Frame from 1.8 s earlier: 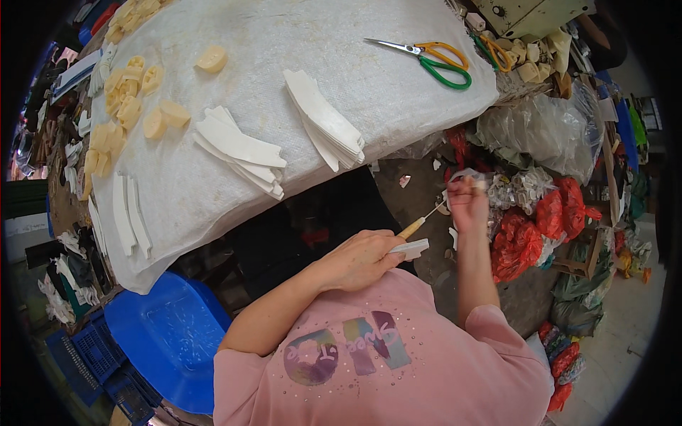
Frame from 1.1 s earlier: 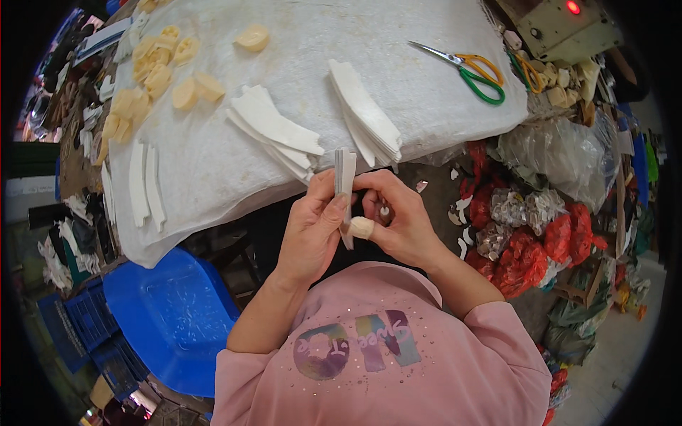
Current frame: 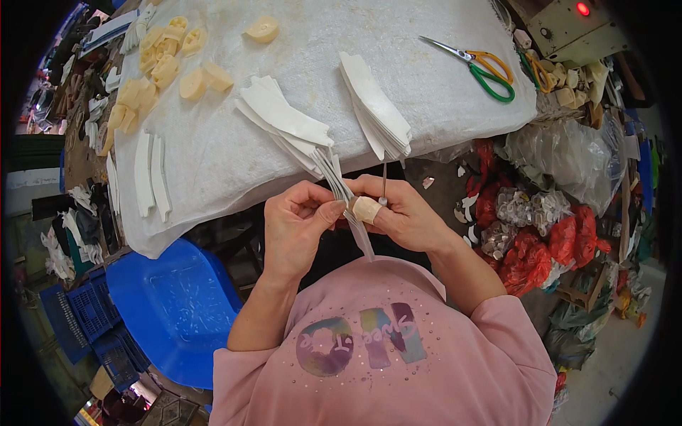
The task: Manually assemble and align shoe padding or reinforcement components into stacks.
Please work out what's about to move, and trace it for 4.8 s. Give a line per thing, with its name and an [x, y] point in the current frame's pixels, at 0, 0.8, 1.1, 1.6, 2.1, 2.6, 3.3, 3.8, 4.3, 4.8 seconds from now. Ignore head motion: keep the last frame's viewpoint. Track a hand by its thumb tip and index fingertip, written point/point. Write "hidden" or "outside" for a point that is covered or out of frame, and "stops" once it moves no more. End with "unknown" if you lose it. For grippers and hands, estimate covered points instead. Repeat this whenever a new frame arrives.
left hand: [343, 203]/[338, 201] [341, 200]/[338, 197] [341, 203]/[339, 198] [341, 203]/[339, 198] [343, 204]/[342, 200] [348, 206]/[344, 203] [352, 211]/[341, 206] [348, 209]/[342, 203] [347, 207]/[342, 201] [328, 204]/[332, 199]
right hand: [351, 210]/[338, 194] [351, 203]/[337, 185] [350, 202]/[341, 190] [358, 202]/[339, 190] [364, 204]/[345, 192] [365, 204]/[346, 197] [360, 209]/[351, 205] [354, 209]/[345, 198] [355, 210]/[352, 204] [365, 197]/[359, 196]

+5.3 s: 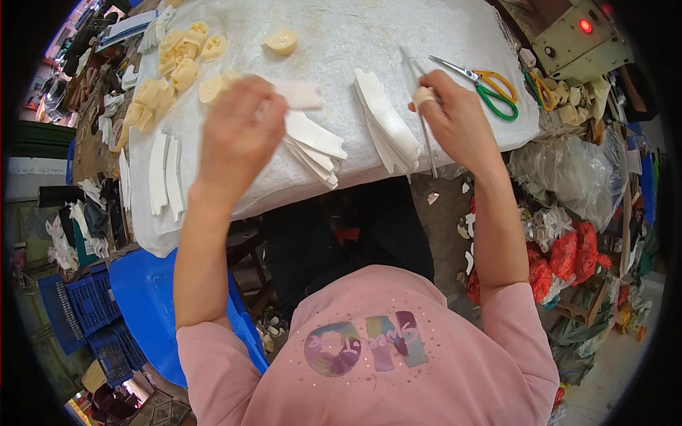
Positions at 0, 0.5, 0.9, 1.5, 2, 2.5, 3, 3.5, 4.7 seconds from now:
wooden-handled awl: hidden hidden [445, 159] [371, 195] [374, 196] [362, 192] hidden hidden [526, 219]
bundle of white curved strips: [173, 178] [173, 178] [175, 163] [267, 192] [333, 211] [347, 210] [281, 149] [357, 194] [313, 164]
translucent backing film: hidden hidden hidden hidden hidden hidden [412, 225] [405, 189] [486, 211]
left hand: [269, 112]/[272, 102] [225, 150]/[225, 134] [191, 166]/[185, 158] [276, 191]/[285, 178] [332, 199]/[342, 186] [336, 194]/[361, 187] [294, 171]/[290, 142] [328, 180]/[343, 150] [288, 141]/[317, 129]
right hand: [420, 97]/[421, 91] [411, 111]/[415, 89] [418, 152]/[419, 134] [376, 211]/[355, 189] [385, 211]/[367, 191] [373, 216]/[349, 187] [437, 237]/[423, 225] [397, 228]/[400, 202] [529, 224]/[524, 202]

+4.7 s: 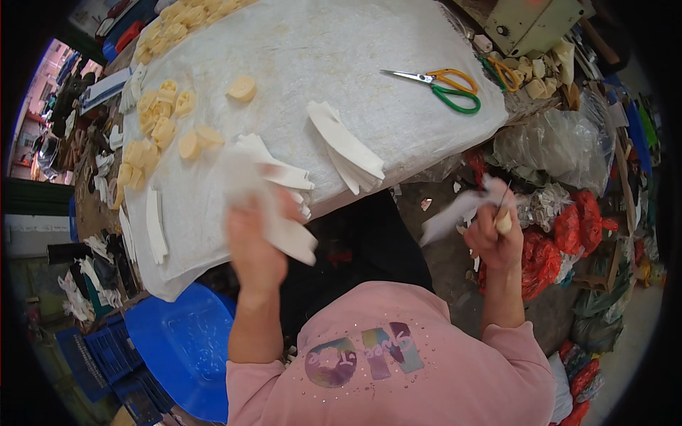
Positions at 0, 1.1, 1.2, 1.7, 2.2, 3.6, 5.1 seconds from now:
wooden-handled awl: [500, 210] [457, 177] [439, 182] [354, 218] [359, 223] [366, 228] hidden
bundle of white curved strips: [266, 208] [407, 226] [345, 221] [307, 205] [316, 212] [335, 233] hidden
left hand: [245, 191]/[272, 173] [406, 234]/[414, 220] [342, 214]/[345, 186] [309, 214]/[307, 186] [322, 226]/[318, 214] [332, 237]/[329, 234] [186, 205]/[175, 194]
right hand: [505, 214]/[493, 193] [464, 169]/[445, 172] [417, 179]/[412, 167] [324, 231]/[318, 203] [332, 235]/[329, 214] [340, 239]/[344, 236] [361, 141]/[359, 116]

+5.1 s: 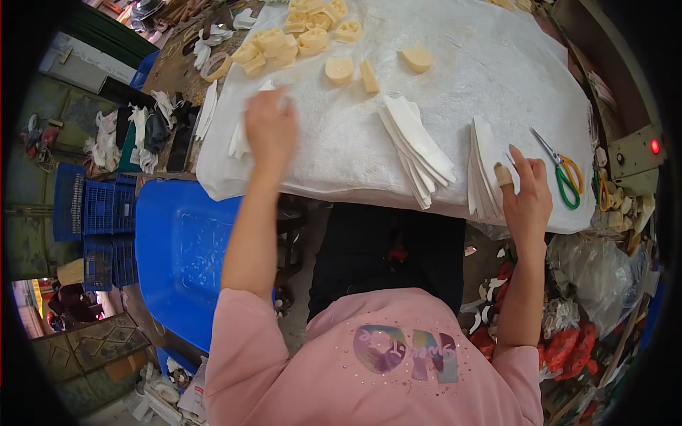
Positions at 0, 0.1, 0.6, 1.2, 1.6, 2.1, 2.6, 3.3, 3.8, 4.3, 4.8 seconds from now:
wooden-handled awl: hidden hidden [527, 213] [463, 218] [465, 226] hidden hidden hidden hidden hidden hidden
bundle of white curved strips: [244, 130] [252, 104] [264, 99] [429, 222] [430, 229] [429, 229] [429, 189] [454, 229] [465, 198] [480, 247] [411, 224]
translucent backing film: hidden hidden hidden hidden hidden hidden hidden [473, 285] [475, 262] hidden hidden
left hand: [306, 115]/[303, 97] [256, 110]/[243, 97] [266, 105]/[254, 91] [439, 216]/[446, 199] [439, 217]/[447, 212] [430, 197]/[446, 205] [435, 203]/[444, 182] [455, 202]/[469, 199] [467, 197]/[477, 184] [475, 269]/[484, 263] [410, 209]/[428, 190]
right hand: [501, 170]/[509, 150] [505, 178]/[513, 158] [511, 203]/[521, 179] [466, 237]/[460, 210] [462, 243]/[457, 217] [461, 274]/[455, 244] [487, 273]/[493, 251] [506, 249]/[502, 251] [470, 281]/[476, 272] [524, 269]/[523, 255] [443, 261]/[453, 236]

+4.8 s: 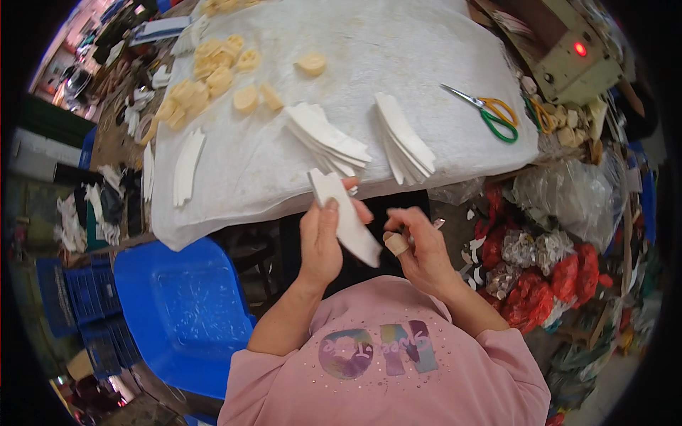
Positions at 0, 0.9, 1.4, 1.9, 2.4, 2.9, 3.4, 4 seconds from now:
wooden-handled awl: hidden hidden hidden hidden hidden [419, 192] [412, 185] [404, 185]
bundle of white curved strips: [343, 217] [352, 219] [333, 197] [358, 205] [367, 180] [390, 176] [387, 189] [391, 189]
translucent backing film: hidden [388, 221] [359, 220] [408, 241] hidden hidden hidden hidden
left hand: [333, 203]/[350, 181] [343, 194]/[372, 191] [330, 184]/[341, 176] [343, 180]/[366, 185] [359, 168]/[374, 151] [377, 187]/[388, 165] [377, 181]/[381, 163] [384, 191]/[383, 187]
right hand: [390, 242]/[389, 215] [418, 236]/[409, 218] [430, 230]/[430, 228] [426, 234]/[422, 231] [491, 213]/[492, 202] [389, 191]/[399, 175] [397, 191]/[398, 177] [396, 194]/[393, 171]

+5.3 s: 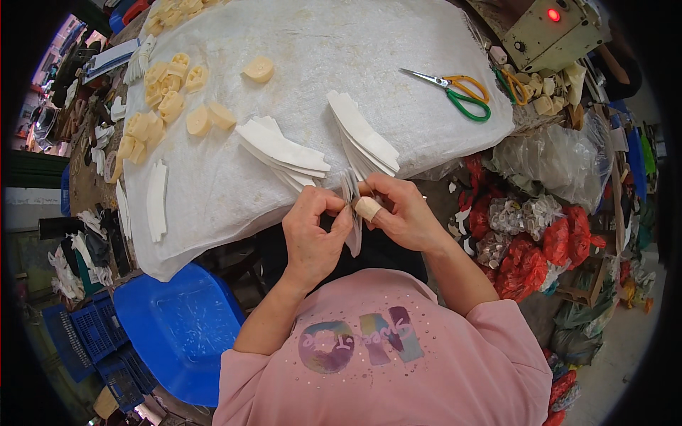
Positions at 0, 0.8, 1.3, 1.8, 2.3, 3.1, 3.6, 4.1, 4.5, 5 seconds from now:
wooden-handled awl: [373, 195] [360, 93] [360, 127] [359, 167] [357, 210] hidden hidden [410, 221] [367, 196] hidden
bundle of white curved strips: [353, 210] [269, 144] hidden hidden hidden hidden hidden hidden hidden hidden
bundle of white curved strips: [157, 200] [157, 200] [154, 198] [203, 181] [345, 221] [276, 214] [293, 194] [357, 203] [316, 221] [332, 228]
left hand: [344, 209]/[340, 208] [284, 172]/[286, 161] [165, 191]/[153, 180] [217, 194]/[205, 176] [352, 219]/[360, 205] [262, 191]/[282, 168] [294, 178]/[298, 155] [336, 208]/[339, 189] [311, 203]/[321, 180] [316, 206]/[342, 191]
right hand: [360, 205]/[358, 198] [339, 104]/[355, 84] [365, 126]/[369, 94] [389, 190]/[365, 164] [369, 216]/[348, 205] [448, 226]/[454, 208] [467, 231]/[461, 212] [380, 228]/[380, 202] [373, 220]/[355, 197] [362, 230]/[341, 213]

